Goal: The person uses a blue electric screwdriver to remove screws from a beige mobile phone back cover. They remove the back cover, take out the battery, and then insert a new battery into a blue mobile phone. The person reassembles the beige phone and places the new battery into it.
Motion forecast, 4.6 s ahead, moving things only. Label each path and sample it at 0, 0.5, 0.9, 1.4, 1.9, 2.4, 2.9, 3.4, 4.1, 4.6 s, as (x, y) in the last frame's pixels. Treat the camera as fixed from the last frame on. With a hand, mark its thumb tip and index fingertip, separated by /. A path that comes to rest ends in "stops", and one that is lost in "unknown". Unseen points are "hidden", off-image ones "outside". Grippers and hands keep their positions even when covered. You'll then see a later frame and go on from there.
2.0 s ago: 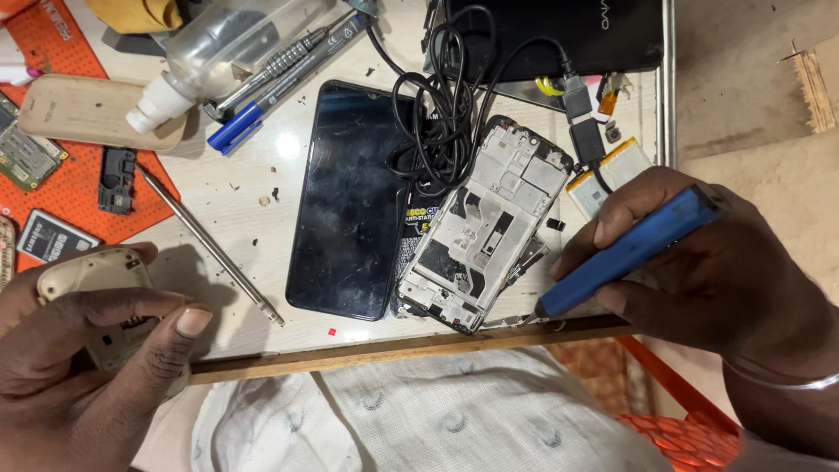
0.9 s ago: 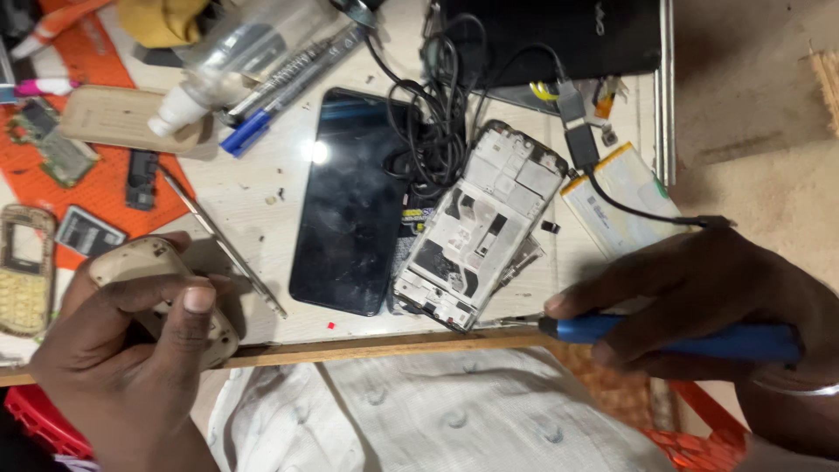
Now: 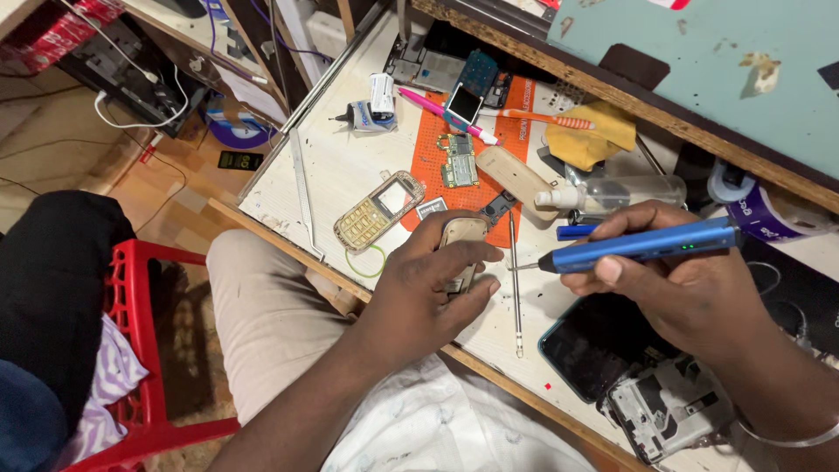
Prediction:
blue electric screwdriver: (632, 246) (630, 257) (632, 257) (639, 269) (654, 263) (636, 268) (656, 256) (656, 254) (645, 267) (626, 278)
keypad phone with blue front and beige back: (459, 252) (464, 255) (468, 255) (465, 251) (493, 268) stops
left hand: (493, 289)/(493, 258) (499, 295)/(500, 267) (502, 291)/(504, 274) (502, 287)/(502, 256) (504, 285)/(501, 268) (505, 283)/(505, 266) (506, 278)/(498, 218) (507, 281)/(511, 234) (506, 284)/(494, 212) (508, 283)/(493, 209)
right hand: (608, 261)/(601, 237) (614, 276)/(608, 246) (612, 279)/(607, 247) (611, 287)/(615, 255) (620, 279)/(651, 241) (600, 281)/(632, 240) (622, 268)/(652, 231) (621, 265)/(654, 226) (607, 279)/(640, 239) (590, 291)/(627, 249)

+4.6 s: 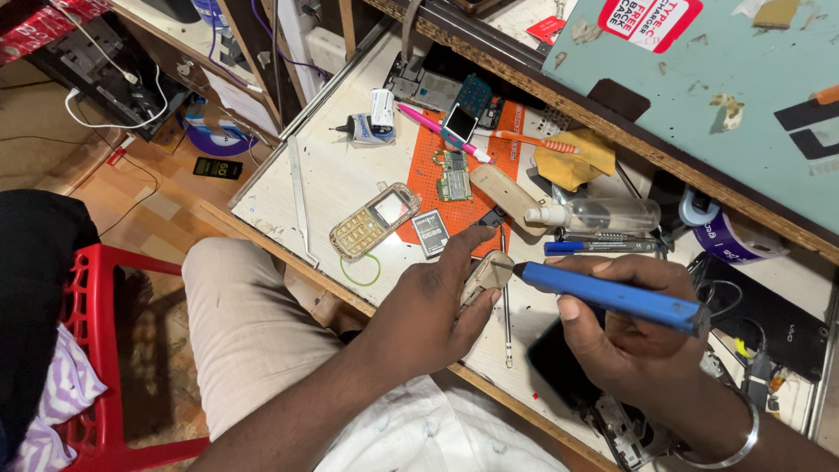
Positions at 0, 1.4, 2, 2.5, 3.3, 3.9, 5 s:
blue electric screwdriver: (607, 294) (604, 303) (571, 323) (577, 321) (581, 320) (584, 323) (575, 322)
left hand: (495, 297)/(482, 225) (496, 297)/(485, 237) (492, 295)/(477, 262) (490, 297)/(475, 267) (490, 300)/(477, 262) (491, 299)/(477, 263) (490, 298)/(480, 250)
right hand: (573, 305)/(608, 266) (566, 307)/(604, 270) (541, 317)/(575, 289) (545, 320)/(576, 286) (549, 313)/(578, 282) (556, 318)/(575, 282) (543, 312)/(573, 286)

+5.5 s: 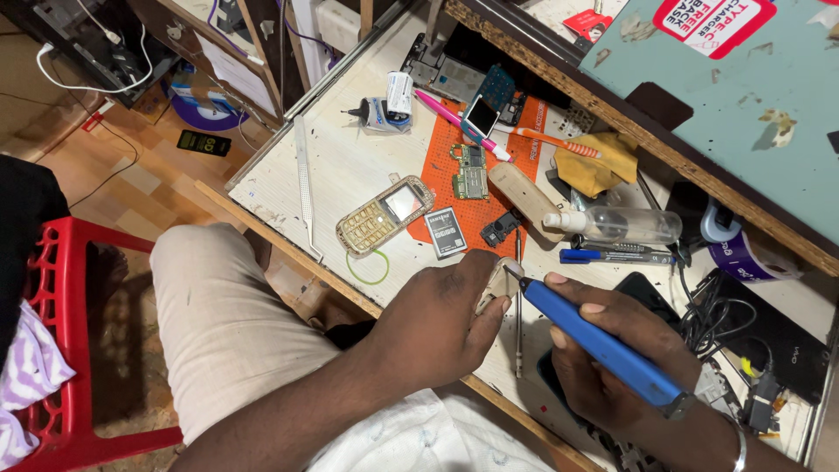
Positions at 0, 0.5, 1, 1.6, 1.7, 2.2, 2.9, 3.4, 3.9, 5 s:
blue electric screwdriver: (599, 342) (594, 342) (633, 334) (599, 268) (580, 255) (528, 244) stops
keypad phone with blue front and beige back: (497, 285) (494, 285) (491, 285) (510, 297) (511, 298) (519, 290) (528, 296) (521, 269) (431, 192) (300, 166)
left hand: (502, 308)/(495, 254) (502, 306)/(492, 263) (504, 300)/(494, 255) (508, 315)/(514, 281) (510, 317)/(515, 280) (500, 309)/(515, 277) (500, 308)/(508, 279) (497, 301)/(495, 256) (452, 238)/(433, 192) (338, 220)/(311, 151)
right hand: (558, 325)/(603, 302) (554, 326)/(595, 302) (589, 320)/(631, 293) (579, 283)/(603, 245) (566, 281)/(584, 243) (551, 295)/(556, 248) (564, 302)/(569, 285) (570, 275)/(570, 244) (546, 278)/(572, 239) (528, 262)/(538, 225)

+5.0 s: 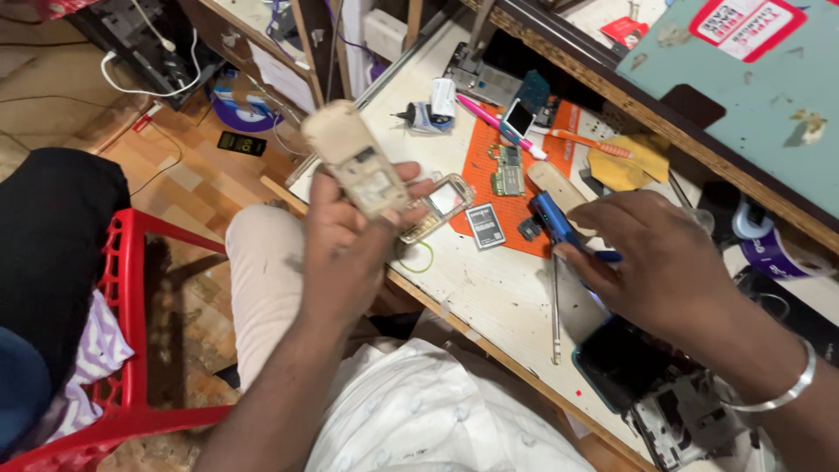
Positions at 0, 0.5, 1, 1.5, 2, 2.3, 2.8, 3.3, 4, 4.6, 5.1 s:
keypad phone with blue front and beige back: (357, 163) (412, 169) (470, 205) (480, 211) (492, 213) (485, 214) (487, 217) (510, 189) (493, 228) (499, 228) (497, 222)
small black and grey phone battery: (485, 226) (486, 229) (518, 247) (534, 228) (493, 237) (490, 229) (487, 229) hidden hidden hidden hidden
left hand: (388, 212)/(366, 150) (425, 221)/(412, 157) (474, 259)/(473, 183) (479, 261)/(483, 187) (492, 269)/(498, 195) (488, 265)/(494, 191) (492, 241)/(503, 206) (509, 267)/(489, 175) (498, 281)/(487, 169) (500, 283)/(498, 169) (497, 286)/(495, 166)
right hand: (563, 254)/(573, 219) (493, 259)/(476, 206) (518, 270)/(536, 258) (541, 254)/(536, 196) (505, 274)/(498, 234) (501, 267)/(495, 229) (511, 248)/(512, 217) (516, 228)/(510, 185) (506, 242)/(496, 233) (517, 235)/(505, 235) (515, 227)/(505, 224)

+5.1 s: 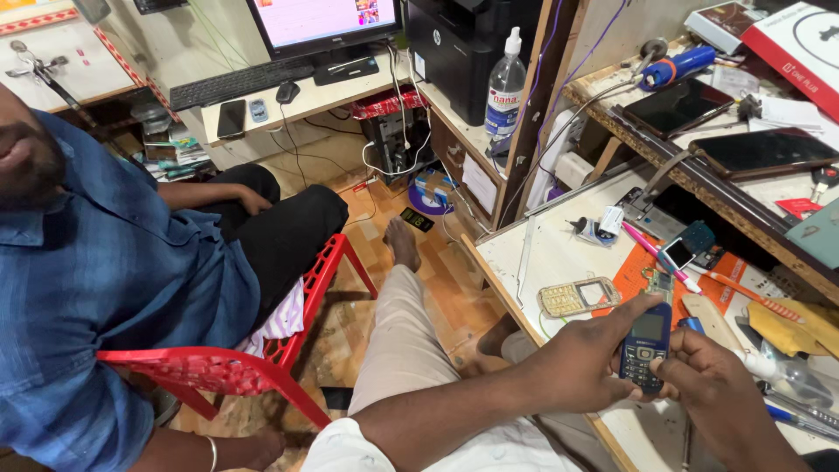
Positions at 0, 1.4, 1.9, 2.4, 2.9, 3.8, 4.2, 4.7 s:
right hand: (661, 365)/(651, 359) (660, 360)/(647, 359) (659, 369)/(652, 367) (646, 373)/(638, 366) (648, 375)/(640, 365) (642, 375)/(634, 364) (641, 375)/(629, 363) (653, 373)/(644, 365)

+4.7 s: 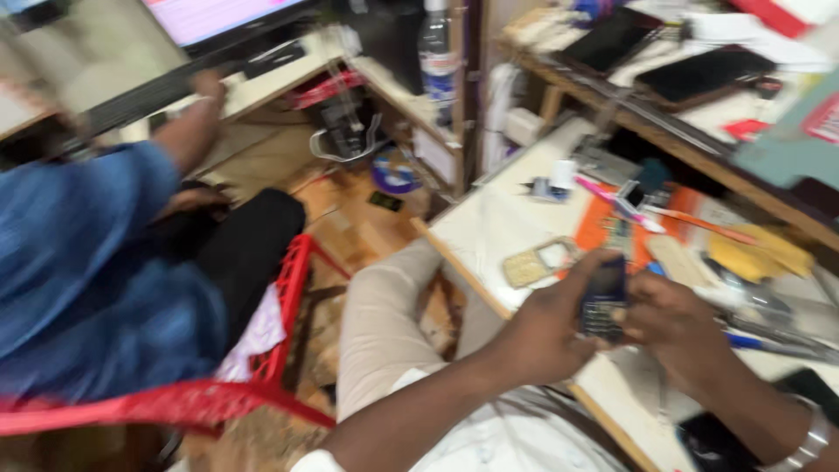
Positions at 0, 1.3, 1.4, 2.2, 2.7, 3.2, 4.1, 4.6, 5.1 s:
keypad phone with blue front and beige back: (603, 298) (610, 295) (610, 294) (607, 289) (606, 291) (608, 292) (598, 303) (614, 293) (614, 280)
left hand: (602, 344)/(610, 244) (603, 343)/(611, 240) (600, 345)/(610, 242) (604, 341)/(608, 236) (605, 340)/(607, 237) (604, 339)/(607, 237) (598, 297)/(589, 282) (608, 303)/(580, 315) (606, 290)/(585, 290)
right hand: (627, 315)/(619, 309) (635, 302)/(623, 296) (632, 304)/(621, 295) (629, 298)/(617, 292) (627, 297)/(615, 290) (626, 299)/(617, 291) (621, 320)/(609, 308) (637, 308)/(623, 293) (617, 278)/(608, 267)

